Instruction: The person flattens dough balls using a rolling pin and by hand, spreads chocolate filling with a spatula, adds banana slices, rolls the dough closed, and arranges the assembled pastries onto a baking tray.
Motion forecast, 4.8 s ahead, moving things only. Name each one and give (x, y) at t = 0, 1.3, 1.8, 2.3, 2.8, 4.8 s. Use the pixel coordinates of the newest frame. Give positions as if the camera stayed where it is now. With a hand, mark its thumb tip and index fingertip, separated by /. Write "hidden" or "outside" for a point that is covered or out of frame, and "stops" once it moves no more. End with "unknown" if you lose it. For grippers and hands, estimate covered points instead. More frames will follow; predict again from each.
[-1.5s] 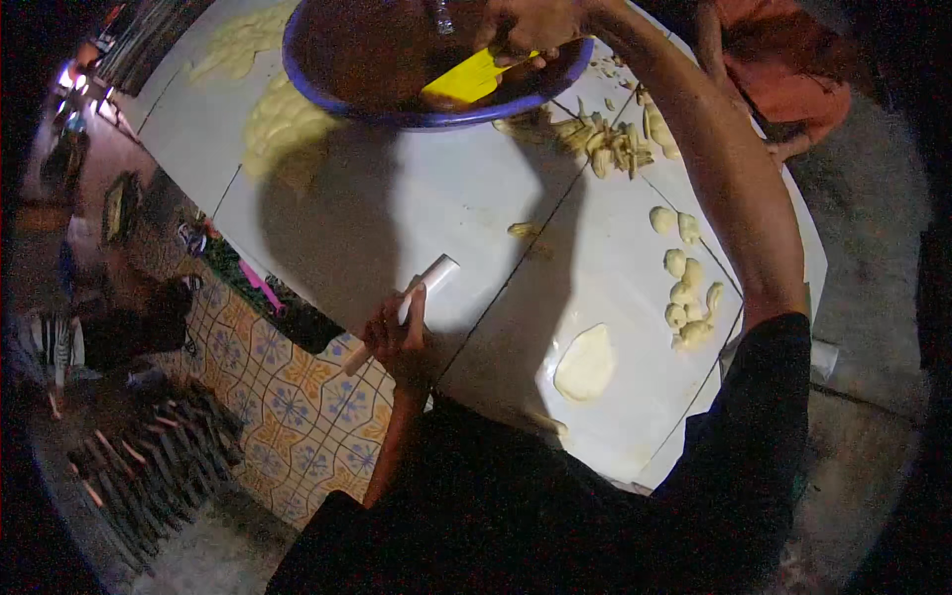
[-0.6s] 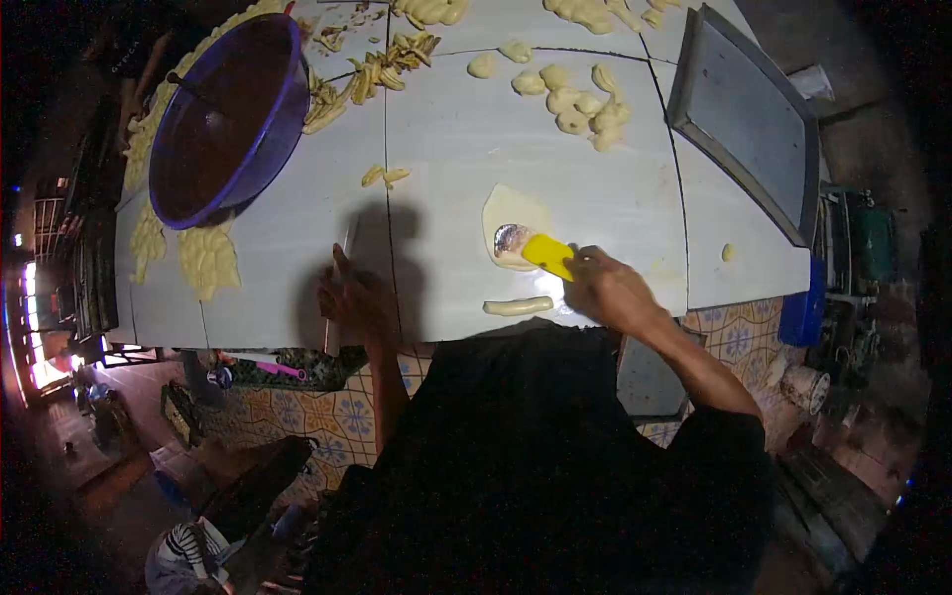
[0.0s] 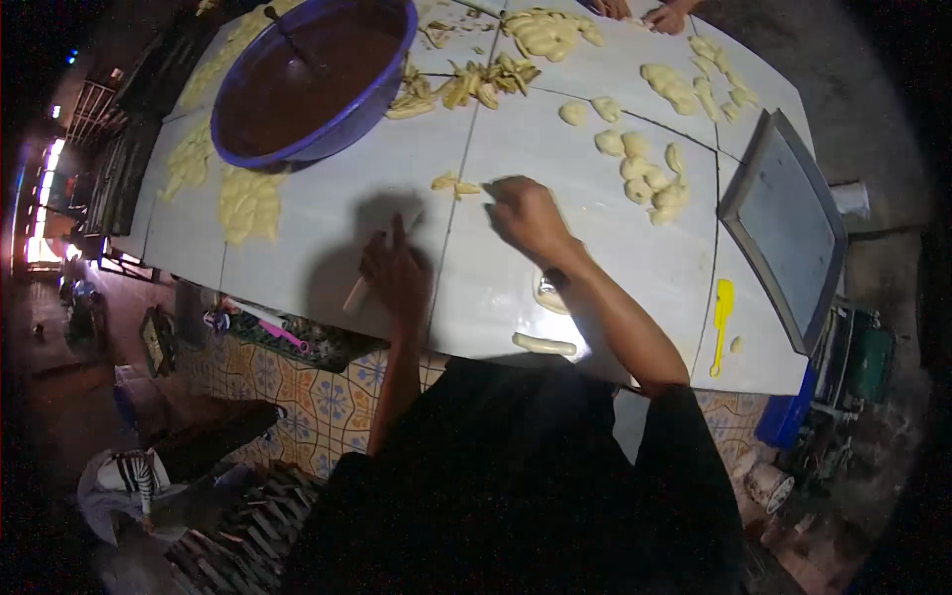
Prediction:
pale dough piece: (552, 295) (567, 269) (572, 266) (575, 244) (572, 232) (749, 212)
banana slice: (467, 187) (551, 287) hidden hidden hidden hidden
left hand: (400, 249)/(390, 218) (543, 304)/(544, 295) (547, 292)/(560, 269) (553, 239)/(540, 197) (543, 239)/(556, 194) (467, 287)/(464, 259)
right hand: (495, 207)/(490, 189) (565, 312)/(562, 300) (571, 293)/(565, 270) (563, 248)/(588, 218) (575, 248)/(575, 224) (666, 143)/(667, 128)

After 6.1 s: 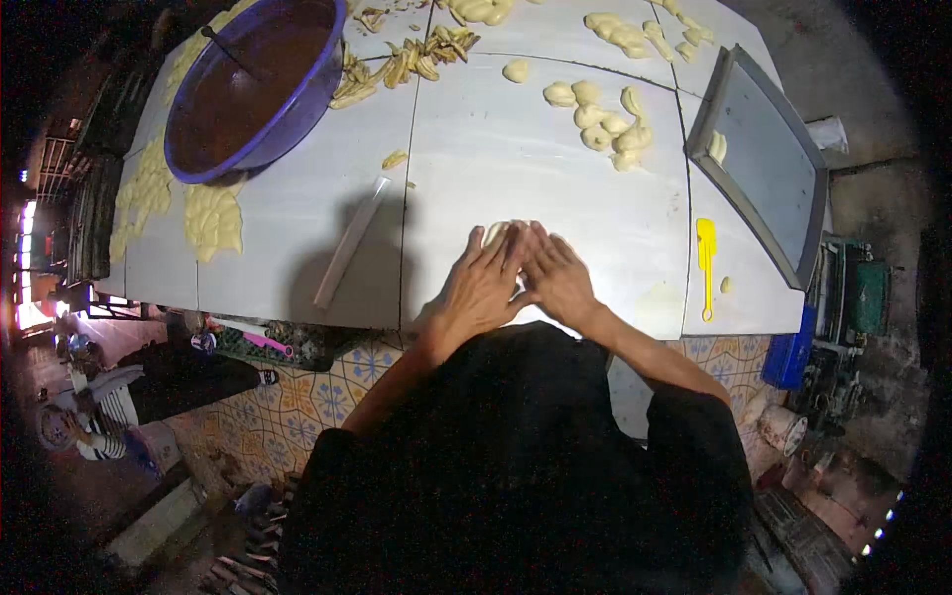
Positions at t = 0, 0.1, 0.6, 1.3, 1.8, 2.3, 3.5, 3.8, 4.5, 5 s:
white rolling pin: (351, 242) (351, 242) (357, 244) (501, 270) (500, 179) (374, 215) (349, 275) (347, 271) (341, 263) (349, 262)
yellow spatula: (707, 260) (707, 260) (707, 260) (707, 260) (707, 260) (686, 228) (307, 85) (519, 230) (593, 274) (674, 258)
left hand: (537, 287)/(529, 229) (545, 296)/(533, 230) (364, 262)/(338, 246) (482, 275)/(473, 241) (476, 112)/(447, 75) (402, 229)/(400, 197) (371, 280)/(358, 253) (364, 280)/(347, 248) (355, 268)/(336, 237) (371, 268)/(355, 235)
right hand: (528, 271)/(524, 229) (532, 271)/(528, 231) (551, 262)/(554, 220) (543, 271)/(543, 246) (567, 150)/(564, 134) (700, 250)/(708, 235) (356, 50)/(336, 57) (558, 245)/(522, 221) (611, 292)/(605, 266) (446, 167)/(435, 151)

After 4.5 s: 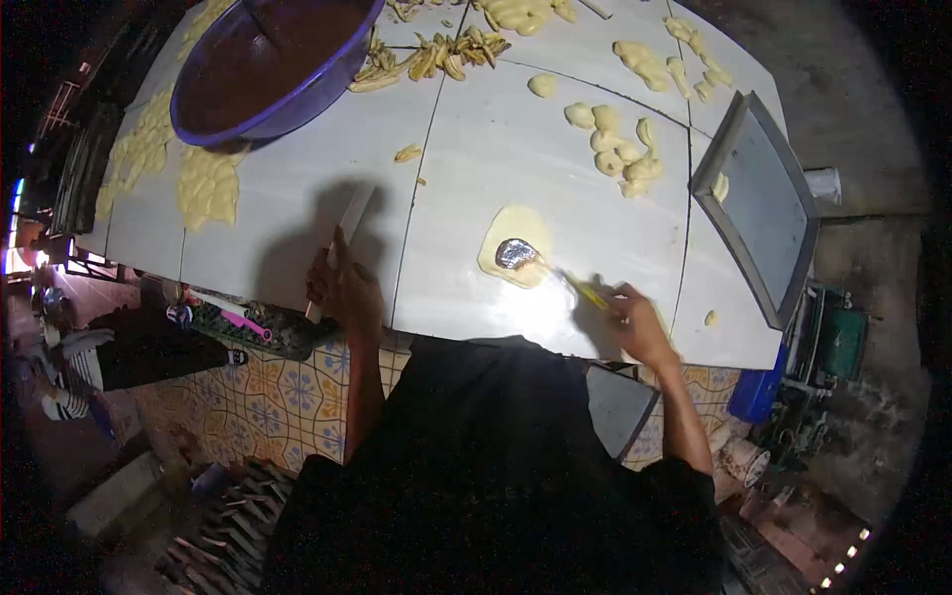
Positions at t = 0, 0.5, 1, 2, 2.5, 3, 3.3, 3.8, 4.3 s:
yellow spatula: (592, 296) (671, 290) stops
pale dough piece: (515, 245) (515, 245) (515, 245) (515, 245) (523, 242) (524, 233) (523, 229) (539, 206) (540, 227)
banana slice: (406, 152) (406, 152) (484, 193) (512, 220) (526, 250) hidden hidden hidden hidden
left hand: (351, 257)/(337, 222) (367, 258)/(356, 222) (353, 255)/(344, 222) (493, 225)/(504, 206) (497, 265)/(503, 255) (503, 242)/(514, 231) (508, 247)/(513, 234) (538, 153)/(523, 113) (514, 239)/(528, 194)
right hand: (606, 315)/(603, 289) (462, 168)/(453, 150) (496, 191)/(489, 174) (528, 227)/(524, 218) (525, 276)/(520, 260) (535, 258)/(534, 238) (535, 254)/(538, 231) (562, 165)/(581, 149) (545, 244)/(540, 217)

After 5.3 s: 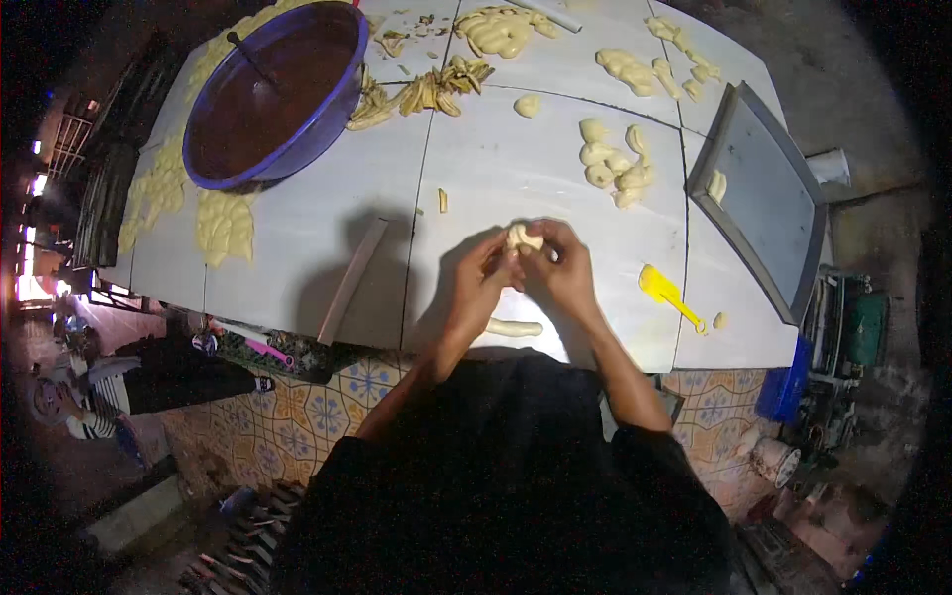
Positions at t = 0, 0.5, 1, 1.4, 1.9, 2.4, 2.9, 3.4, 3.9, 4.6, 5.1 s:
white rolling pin: (353, 280) (353, 280) (353, 276) (503, 258) (509, 233) (502, 204) (365, 294) (357, 305) (361, 307) (360, 275) (359, 257)
yellow spatula: (668, 295) (668, 295) (668, 295) (668, 295) (668, 295) (666, 291) (587, 212) (325, 81) (344, 101) (545, 269) (665, 279)
pale dough piece: (522, 238) (518, 265) (519, 256) stops
left hand: (509, 252)/(508, 234) (523, 292)/(514, 239) (365, 291)/(337, 273) (473, 267)/(488, 246) (493, 199)/(472, 161) (520, 202)/(537, 159) (378, 295)/(366, 259) (378, 303)/(363, 279) (372, 308)/(360, 284) (369, 278)/(354, 242) (375, 254)/(362, 224)
right hand: (522, 242)/(530, 225) (524, 287)/(522, 255) (542, 284)/(547, 247) (537, 272)/(539, 251) (546, 215)/(545, 192) (655, 255)/(662, 236) (598, 217)/(596, 207) (325, 97)/(320, 91) (377, 90)/(367, 98) (554, 298)/(546, 273) (577, 231)/(566, 203)

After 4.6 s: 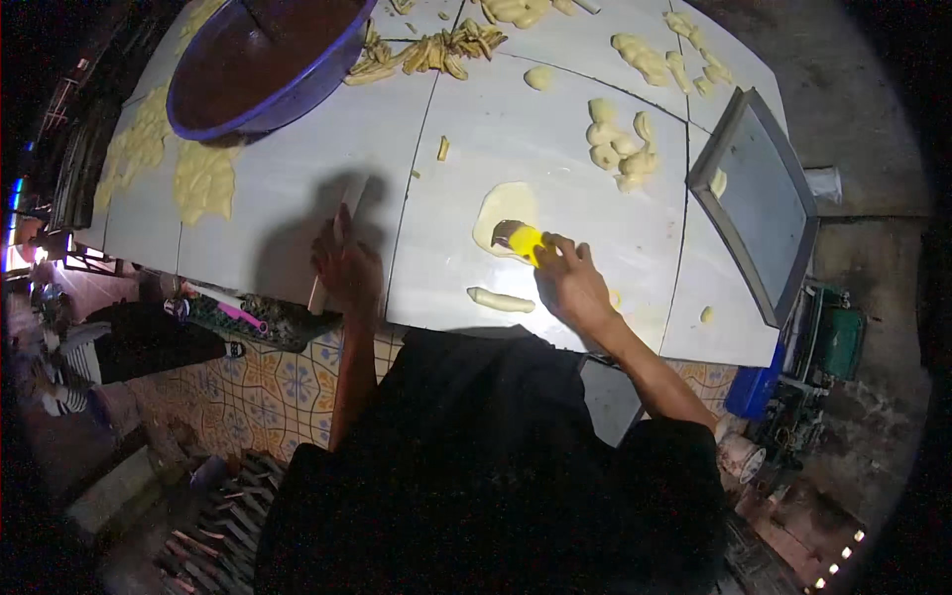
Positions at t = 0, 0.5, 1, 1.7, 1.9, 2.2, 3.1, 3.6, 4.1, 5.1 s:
white rolling pin: (338, 242) (336, 224) (327, 221) (346, 217) stops
yellow spatula: (533, 245) (654, 266) stops
pale dough piece: (501, 300) (501, 300) (501, 300) (501, 300) (501, 300) (501, 300) (501, 300) (501, 300) (492, 301) (751, 203)
pale dough piece: (506, 219) (506, 219) (506, 219) (502, 218) (502, 218) (502, 218) (500, 186) (499, 196) (495, 291) (757, 206)
banana slice: (443, 147) (443, 147) (479, 204) (501, 232) (503, 232) hidden hidden hidden hidden hidden
left hand: (346, 246)/(333, 207) (355, 221)/(342, 188) (355, 206)/(343, 177) (475, 254)/(481, 233) (488, 251)/(489, 244) (480, 219)/(490, 211) (487, 130)/(462, 98) (480, 205)/(486, 184) (474, 298)/(485, 258) (398, 233)/(397, 208)
right hand: (539, 276)/(532, 249) (568, 209)/(558, 180) (489, 201)/(476, 192) (514, 243)/(506, 231) (512, 261)/(510, 246) (522, 228)/(515, 216) (513, 145)/(534, 122) (513, 208)/(509, 187) (509, 308)/(503, 273) (739, 199)/(735, 195)

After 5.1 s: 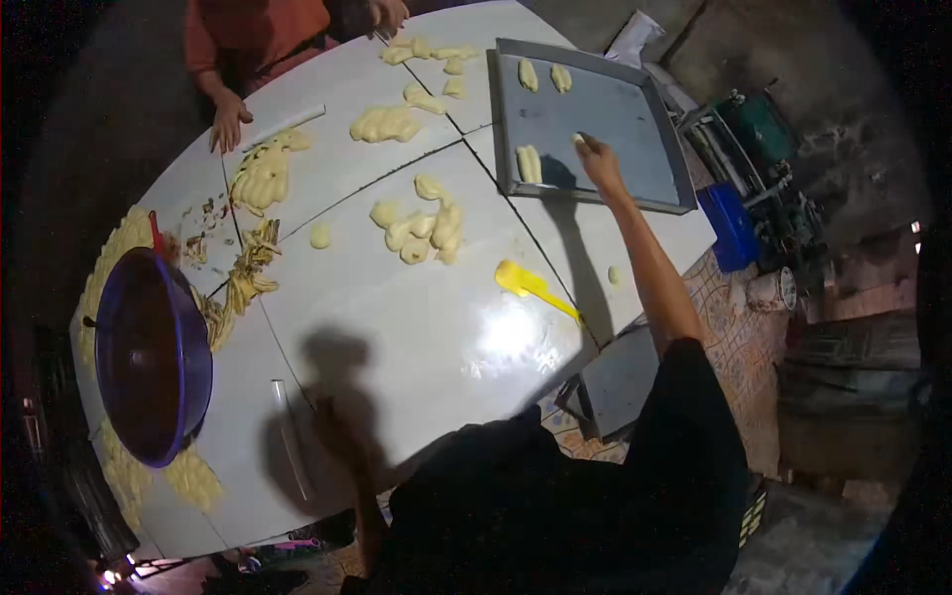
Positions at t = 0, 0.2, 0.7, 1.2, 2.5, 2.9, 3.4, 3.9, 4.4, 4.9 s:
white rolling pin: (292, 439) (292, 439) (292, 439) (292, 439) (292, 439) (292, 439) (303, 451) (411, 422) (371, 362) (355, 366)
pale dough piece: (579, 141) (585, 175) (568, 171) stops
pale dough piece: (585, 140) (593, 175) (576, 170) stops
pale dough piece: (414, 250) (414, 250) (414, 250) (414, 250) (409, 381) (413, 385) (406, 385) stops
left hand: (340, 413)/(325, 395) (349, 421)/(337, 405) (344, 441)/(330, 427) (353, 441)/(336, 431) (409, 375)/(402, 365) (453, 406)/(407, 369) (328, 436)/(296, 432) (410, 423)/(405, 405) (344, 316)/(307, 301) (363, 357)/(356, 318)
right hand: (566, 148)/(563, 145) (601, 156)/(612, 142) (533, 370)/(536, 338) (386, 413)/(363, 382) (417, 372)/(405, 360) (438, 393)/(414, 373) (444, 381)/(420, 357) (460, 389)/(446, 375) (400, 312)/(386, 293) (526, 273)/(531, 253)

